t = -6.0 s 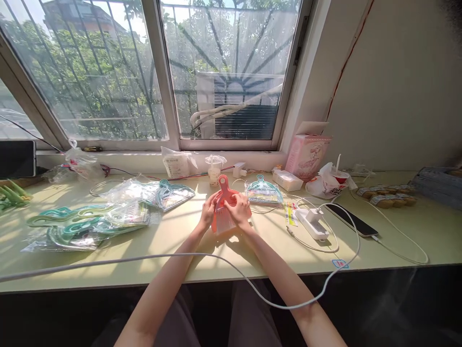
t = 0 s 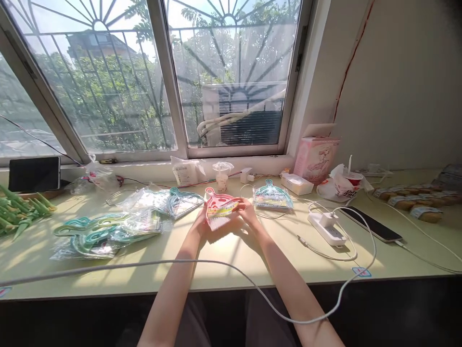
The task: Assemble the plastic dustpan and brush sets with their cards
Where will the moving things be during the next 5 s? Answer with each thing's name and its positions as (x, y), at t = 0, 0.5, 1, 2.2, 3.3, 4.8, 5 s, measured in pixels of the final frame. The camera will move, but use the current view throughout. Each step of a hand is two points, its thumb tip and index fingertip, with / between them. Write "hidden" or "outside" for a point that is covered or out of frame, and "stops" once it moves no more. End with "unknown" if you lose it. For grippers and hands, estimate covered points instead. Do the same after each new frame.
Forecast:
pink dustpan: (220, 208) (222, 211) (218, 201) (224, 205) (226, 211) (224, 202) (227, 198)
pink hand brush: (219, 207) (221, 210) (216, 199) (221, 203) (223, 210) (223, 201) (227, 197)
clear plastic bag: (143, 200) (143, 200) (143, 200) (160, 192) (183, 203) (231, 218) (233, 215)
left hand: (217, 198)/(225, 201) (223, 212)/(222, 203) (220, 208)/(214, 198) (173, 196)/(178, 194) (195, 212)/(198, 214) (218, 206)/(221, 199) (221, 205)/(222, 201)

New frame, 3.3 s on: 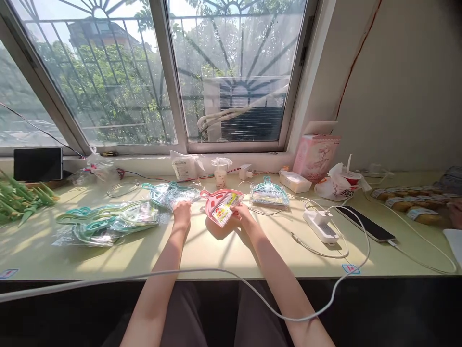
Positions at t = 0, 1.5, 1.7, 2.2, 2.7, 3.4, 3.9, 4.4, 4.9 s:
pink dustpan: (222, 205) (220, 197) (223, 193) (220, 195) (221, 196) (221, 195) (229, 193) (227, 194) (225, 195)
pink hand brush: (219, 204) (219, 196) (223, 192) (219, 194) (220, 195) (220, 195) (228, 192) (227, 193) (225, 194)
yellow printed card: (226, 207) (224, 203) (228, 200) (223, 204) (224, 205) (226, 204) (233, 201) stops
clear plastic bag: (179, 197) (224, 212) (226, 209) (224, 212) (225, 213) (226, 211) (233, 206) stops
left hand: (191, 205)/(194, 207) (214, 200)/(217, 194) (216, 200)/(219, 196) (217, 205)/(216, 192) (220, 206)/(218, 192) (222, 208)/(220, 194) (230, 209)/(230, 205) (233, 210)/(229, 204) (228, 209)/(223, 195)
right hand: (228, 207)/(230, 202) (222, 203)/(227, 201) (226, 202)/(231, 199) (230, 195)/(228, 199) unknown

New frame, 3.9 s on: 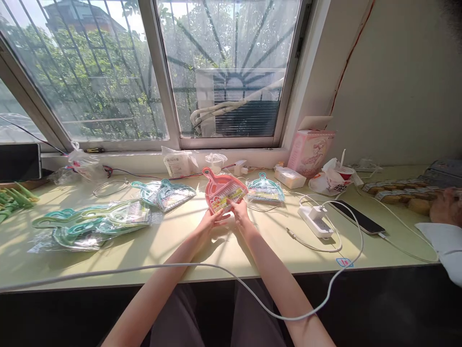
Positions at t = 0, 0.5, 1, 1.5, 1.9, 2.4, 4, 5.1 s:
pink dustpan: (224, 190) (223, 191) (221, 192) (223, 192) (218, 194) (208, 197) (222, 192) (218, 189)
pink hand brush: (223, 189) (222, 190) (220, 191) (223, 191) (217, 193) (207, 196) (221, 191) (218, 188)
yellow printed card: (228, 198) (228, 197) (228, 199) (229, 198) (226, 202) (211, 202) (222, 200) (220, 196)
clear plastic bag: (228, 203) (227, 202) (227, 205) (229, 205) (223, 205) (210, 200) (222, 197) (220, 193)
left hand: (225, 206)/(225, 203) (228, 208)/(224, 201) (223, 206)/(218, 192) (226, 207)/(218, 193) (219, 206)/(214, 198) (198, 205)/(198, 199) (217, 213)/(210, 191) (207, 194)/(210, 200)
right hand: (224, 195)/(231, 190) (223, 194)/(231, 192) (222, 197)/(229, 194) (225, 197)/(230, 194) (222, 198)/(225, 197) (228, 201)/(221, 193) (232, 194)/(236, 193) (222, 199)/(224, 196)

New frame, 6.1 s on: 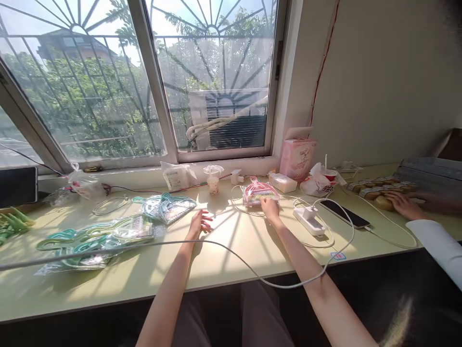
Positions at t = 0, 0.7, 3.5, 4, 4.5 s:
teal dustpan: (168, 206) (169, 206) (215, 209) (219, 207) (201, 203)
teal hand brush: (167, 205) (167, 205) (213, 209) (217, 206) (198, 201)
yellow printed card: (177, 209) (178, 208) (220, 218) (222, 216) hidden
clear plastic bag: (173, 209) (174, 207) hidden (137, 227) (137, 227)
left hand: (205, 204)/(208, 211) (185, 218)/(182, 212) unknown
right hand: (256, 196)/(261, 203) (219, 220)/(225, 218) (227, 213)/(228, 208) (228, 211)/(229, 209) (250, 197)/(241, 201)

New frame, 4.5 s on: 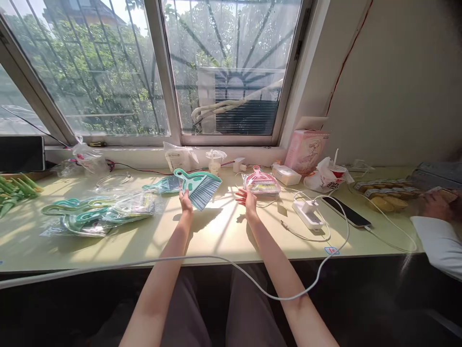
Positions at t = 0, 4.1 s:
teal dustpan: (200, 187) (215, 206)
teal hand brush: (197, 185) (215, 201)
left hand: (189, 181)/(187, 184) (213, 197)/(212, 195)
right hand: (249, 186)/(240, 188) (220, 190)/(220, 190)

